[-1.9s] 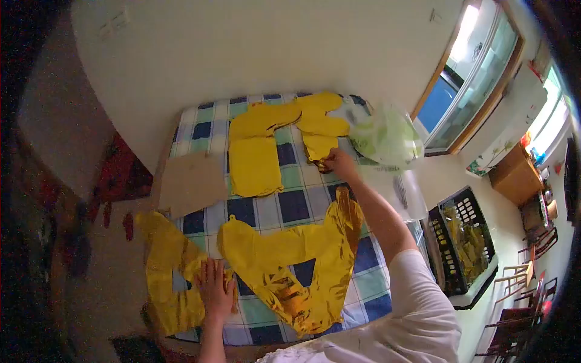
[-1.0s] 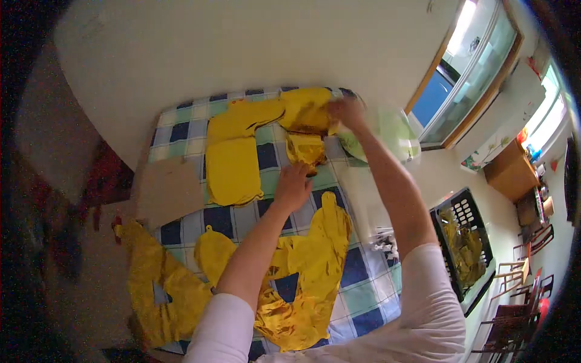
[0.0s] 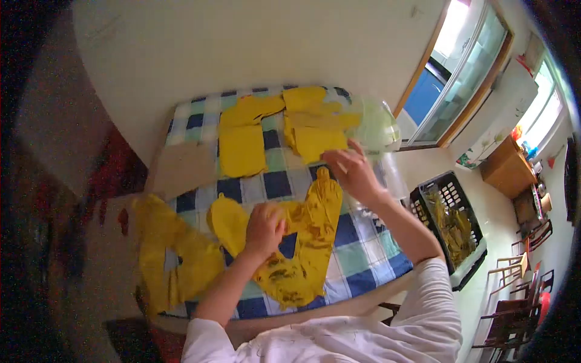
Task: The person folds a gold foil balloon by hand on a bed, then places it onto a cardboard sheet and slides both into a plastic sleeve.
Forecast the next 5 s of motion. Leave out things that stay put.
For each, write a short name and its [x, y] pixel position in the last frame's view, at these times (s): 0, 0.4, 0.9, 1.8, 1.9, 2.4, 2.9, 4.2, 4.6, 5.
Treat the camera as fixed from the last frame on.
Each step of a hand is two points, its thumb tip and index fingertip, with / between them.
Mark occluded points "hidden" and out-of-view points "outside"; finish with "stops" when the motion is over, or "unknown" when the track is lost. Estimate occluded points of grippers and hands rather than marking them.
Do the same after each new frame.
gold foil letter balloon: [320, 138] [301, 214] [294, 234] [286, 233] [285, 234] [284, 232] [284, 233] [286, 235] [280, 234] [277, 234]
left hand: [283, 222]/[281, 209] [272, 284]/[269, 268] [267, 283]/[261, 267] [280, 280]/[280, 267] [285, 281]/[284, 268] [281, 279]/[278, 268] [282, 280]/[281, 270] [277, 279]/[276, 267] [256, 263]/[253, 249] [256, 261]/[251, 246]
right hand: [332, 171]/[322, 158] [301, 282]/[292, 268] [295, 270]/[291, 253] [321, 240]/[322, 225] [321, 240]/[322, 226] [321, 241]/[320, 229] [321, 241]/[323, 228] [321, 240]/[324, 227] [299, 241]/[298, 225] [297, 238]/[297, 218]

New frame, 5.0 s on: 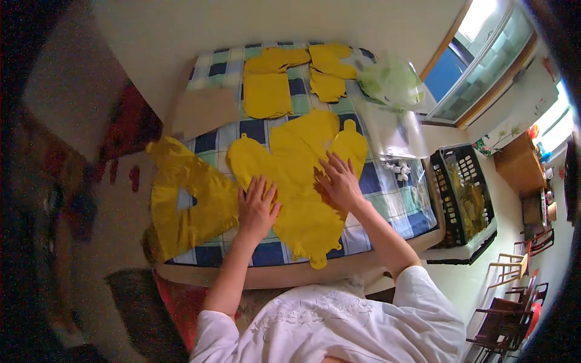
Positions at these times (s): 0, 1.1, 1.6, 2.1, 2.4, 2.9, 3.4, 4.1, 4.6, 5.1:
gold foil letter balloon: [266, 85] [266, 85] [269, 80] [267, 81] [267, 79] [270, 78] [273, 59] [401, 14] [472, 110] [461, 109]
gold foil letter balloon: hidden hidden hidden hidden hidden hidden hidden [271, 90] [292, 97] [276, 74]
left hand: [276, 202]/[273, 186] [271, 124]/[270, 114] [248, 111]/[246, 108] [214, 120]/[215, 118] [269, 117]/[269, 116] [264, 101]/[262, 100] [272, 108]/[274, 97] [274, 95]/[265, 84] [277, 89]/[279, 79] [252, 60]/[241, 65]
right hand: [321, 181]/[322, 160] [308, 116]/[306, 106] [278, 114]/[275, 112] [276, 106]/[278, 106] [280, 99]/[282, 100] [279, 101]/[281, 101] [288, 57]/[285, 53] outside [501, 60]/[487, 46] [496, 77]/[483, 65]

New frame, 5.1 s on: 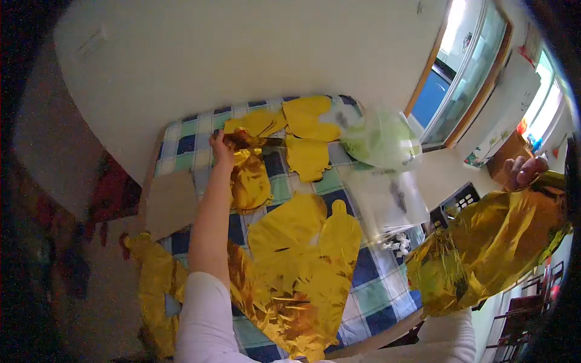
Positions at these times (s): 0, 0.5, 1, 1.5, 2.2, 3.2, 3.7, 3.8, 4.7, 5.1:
gold foil letter balloon: [486, 250] [480, 262] [450, 250] [471, 267] outside outside outside [478, 356] [472, 342] [462, 327]
gold foil letter balloon: hidden hidden hidden hidden hidden [204, 282] [222, 126] [232, 98] [256, 166] [235, 129]
gold foil letter balloon: [250, 142] [256, 150] [244, 138] [242, 160] hidden hidden hidden hidden hidden hidden
left hand: [220, 132]/[210, 136] [235, 133]/[240, 137] [220, 114]/[226, 115] [268, 84]/[276, 89] unknown
right hand: [537, 185]/[525, 168] [538, 198]/[527, 180] [519, 204]/[513, 192] [511, 171]/[513, 143] unknown

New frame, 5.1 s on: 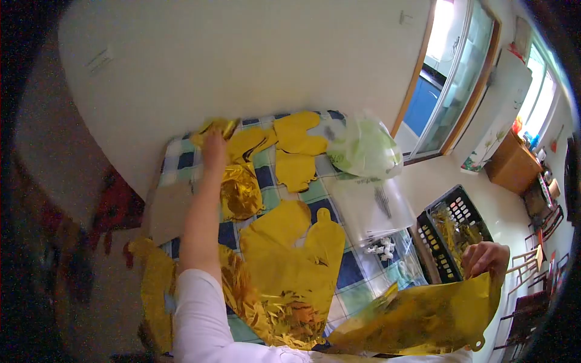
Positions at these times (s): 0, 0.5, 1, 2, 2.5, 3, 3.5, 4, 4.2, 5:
gold foil letter balloon: [422, 318] [426, 333] [348, 349] outside outside [260, 285] [221, 186] [286, 283] stops
gold foil letter balloon: [227, 145] [224, 154] [221, 156] [217, 158] stops
left hand: [225, 141]/[221, 131] [241, 177]/[230, 154] [346, 346]/[342, 227] outside/[210, 354] outside/[235, 334] [225, 298]/[205, 266] [146, 127]/[149, 112] [285, 344]/[288, 342] [291, 344]/[293, 343] [292, 344]/[293, 342]
right hand: [482, 290]/[474, 278] [489, 301]/[482, 287] [413, 298]/[414, 284] [398, 334]/[390, 307] [363, 332]/[359, 305] [306, 302]/[309, 285] [294, 209]/[298, 207] [320, 229]/[320, 211] [322, 241]/[317, 230] [322, 277]/[319, 263]

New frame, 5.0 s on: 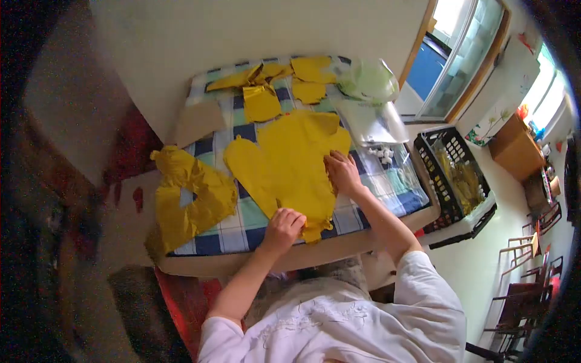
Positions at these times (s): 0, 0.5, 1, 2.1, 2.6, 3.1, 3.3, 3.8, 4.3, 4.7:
gold foil letter balloon: [302, 165] [307, 167] [293, 166] [295, 178] stops
left hand: [301, 224]/[303, 218] [299, 226]/[302, 221] [302, 225]/[302, 220] [269, 196]/[267, 185] [268, 193]/[265, 180] [308, 192]/[303, 171] [306, 189]/[302, 170] [264, 181]/[261, 171] [278, 186]/[274, 171] [278, 186]/[273, 172]
right hand: [330, 171]/[328, 156] [333, 116]/[343, 114] [331, 115]/[335, 103] [328, 169]/[324, 159] [328, 169]/[324, 160] [329, 172]/[326, 160] [328, 171]/[326, 160] [321, 171]/[318, 161] [320, 173]/[318, 163] [319, 174]/[317, 167]

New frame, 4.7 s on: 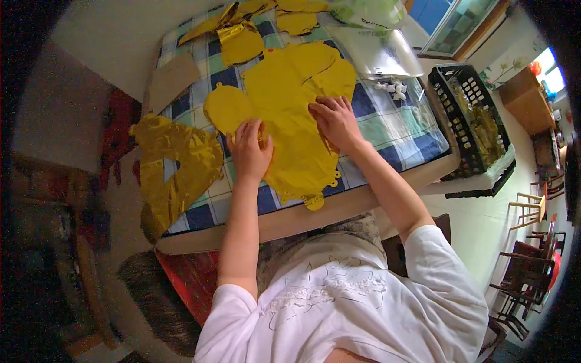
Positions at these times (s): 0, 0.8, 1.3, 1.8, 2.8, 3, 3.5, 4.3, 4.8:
left hand: [268, 136]/[260, 120] [308, 141]/[307, 121] [307, 141]/[304, 120] [253, 127]/[250, 117] [260, 167]/[260, 163] [261, 167]/[260, 163] [265, 153]/[262, 143] [283, 120]/[275, 103] [286, 124]/[280, 107]
right hand: [317, 117]/[314, 107] [322, 118]/[315, 107] [322, 116]/[316, 106] [324, 117]/[316, 107] [329, 153]/[333, 157] [329, 155]/[333, 159] [340, 133]/[343, 136] [321, 108]/[315, 94] [321, 109]/[315, 98]

